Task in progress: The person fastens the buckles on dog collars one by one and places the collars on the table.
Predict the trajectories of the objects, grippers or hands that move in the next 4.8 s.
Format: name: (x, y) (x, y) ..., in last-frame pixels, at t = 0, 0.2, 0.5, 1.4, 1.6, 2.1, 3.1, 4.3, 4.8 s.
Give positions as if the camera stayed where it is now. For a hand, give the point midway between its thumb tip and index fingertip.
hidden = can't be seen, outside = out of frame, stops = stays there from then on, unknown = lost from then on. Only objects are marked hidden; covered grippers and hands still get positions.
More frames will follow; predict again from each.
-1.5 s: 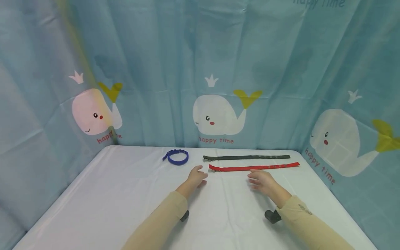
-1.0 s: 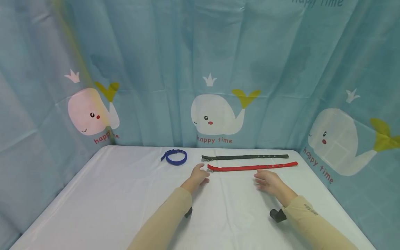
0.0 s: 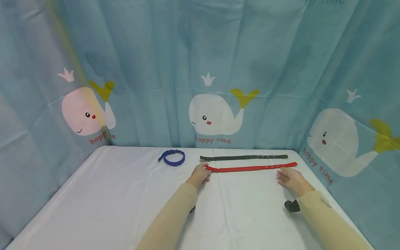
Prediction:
red dog collar: (251, 168) (251, 168) (251, 169) (250, 169) (250, 169) (250, 169) (235, 183) (222, 198) (220, 203)
left hand: (205, 170) (205, 169) (205, 171) (206, 172) (206, 171) (207, 166) (191, 164) (180, 169) (179, 170)
right hand: (282, 169) (288, 168) (295, 169) (294, 163) unknown

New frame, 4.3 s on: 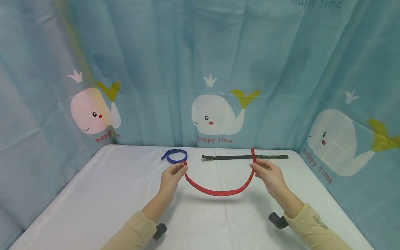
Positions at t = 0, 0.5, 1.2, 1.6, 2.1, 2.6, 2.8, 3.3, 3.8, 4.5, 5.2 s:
red dog collar: (223, 194) (220, 199) (218, 201) (218, 202) (216, 203) (215, 203) (215, 204) (214, 208) (211, 208) (211, 210) (207, 204)
left hand: (182, 166) (182, 167) (184, 167) (186, 168) (190, 172) (195, 173) (197, 175) (201, 176) (201, 177) (202, 177) (199, 172)
right hand: (250, 163) (242, 167) (235, 171) (229, 172) (224, 177) (218, 179) (217, 180) (214, 182) stops

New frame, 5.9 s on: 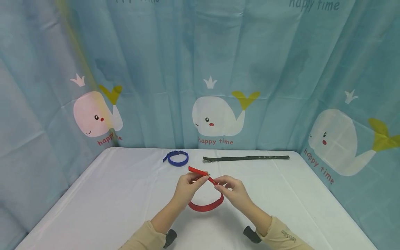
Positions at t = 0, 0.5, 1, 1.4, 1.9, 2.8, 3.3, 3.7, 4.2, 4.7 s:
red dog collar: (206, 208) (207, 213) (207, 214) (208, 215) (209, 210) (203, 208) (199, 199) (201, 182) stops
left hand: (204, 178) (208, 182) (211, 186) (211, 188) (214, 191) (209, 187) (200, 182) stops
right hand: (210, 185) (209, 174) (200, 177) (199, 181) (199, 172) (205, 168) (214, 171) (214, 182) (213, 185) (210, 188)

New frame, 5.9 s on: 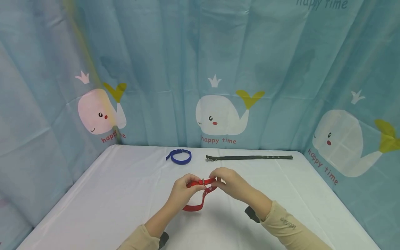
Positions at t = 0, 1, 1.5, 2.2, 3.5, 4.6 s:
red dog collar: (201, 197) (199, 194) (199, 188) (202, 194) (202, 198) (202, 198)
right hand: (206, 185) (205, 185) (204, 184) (201, 179) (202, 167) (206, 177)

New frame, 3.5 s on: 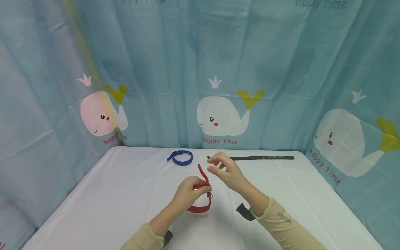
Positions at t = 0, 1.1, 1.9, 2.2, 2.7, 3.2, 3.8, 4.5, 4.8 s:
red dog collar: (204, 199) (204, 199) (202, 197) (204, 193) (204, 191) (203, 190) (202, 190) (197, 191) (194, 191)
left hand: (206, 189) (204, 183) (200, 181) (202, 184) (202, 181) (201, 183) (201, 183) (196, 182) (191, 178)
right hand: (203, 168) (207, 178) (204, 181) (206, 175) (207, 175) (208, 182) (205, 182) (202, 181) (201, 180)

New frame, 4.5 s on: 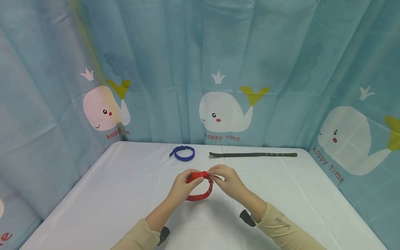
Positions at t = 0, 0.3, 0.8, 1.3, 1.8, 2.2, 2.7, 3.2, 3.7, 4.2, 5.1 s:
red dog collar: (199, 187) (195, 187) (190, 182) (187, 177) (184, 174) stops
left hand: (198, 178) (192, 174) (178, 166) (169, 170) (167, 170) (166, 171) (164, 172) (159, 170) (169, 167) (183, 163) (200, 158)
right hand: (204, 177) (202, 176) (195, 192) (194, 182) (193, 180) (193, 180) (192, 179) (201, 178) (236, 174) (266, 171) (289, 164)

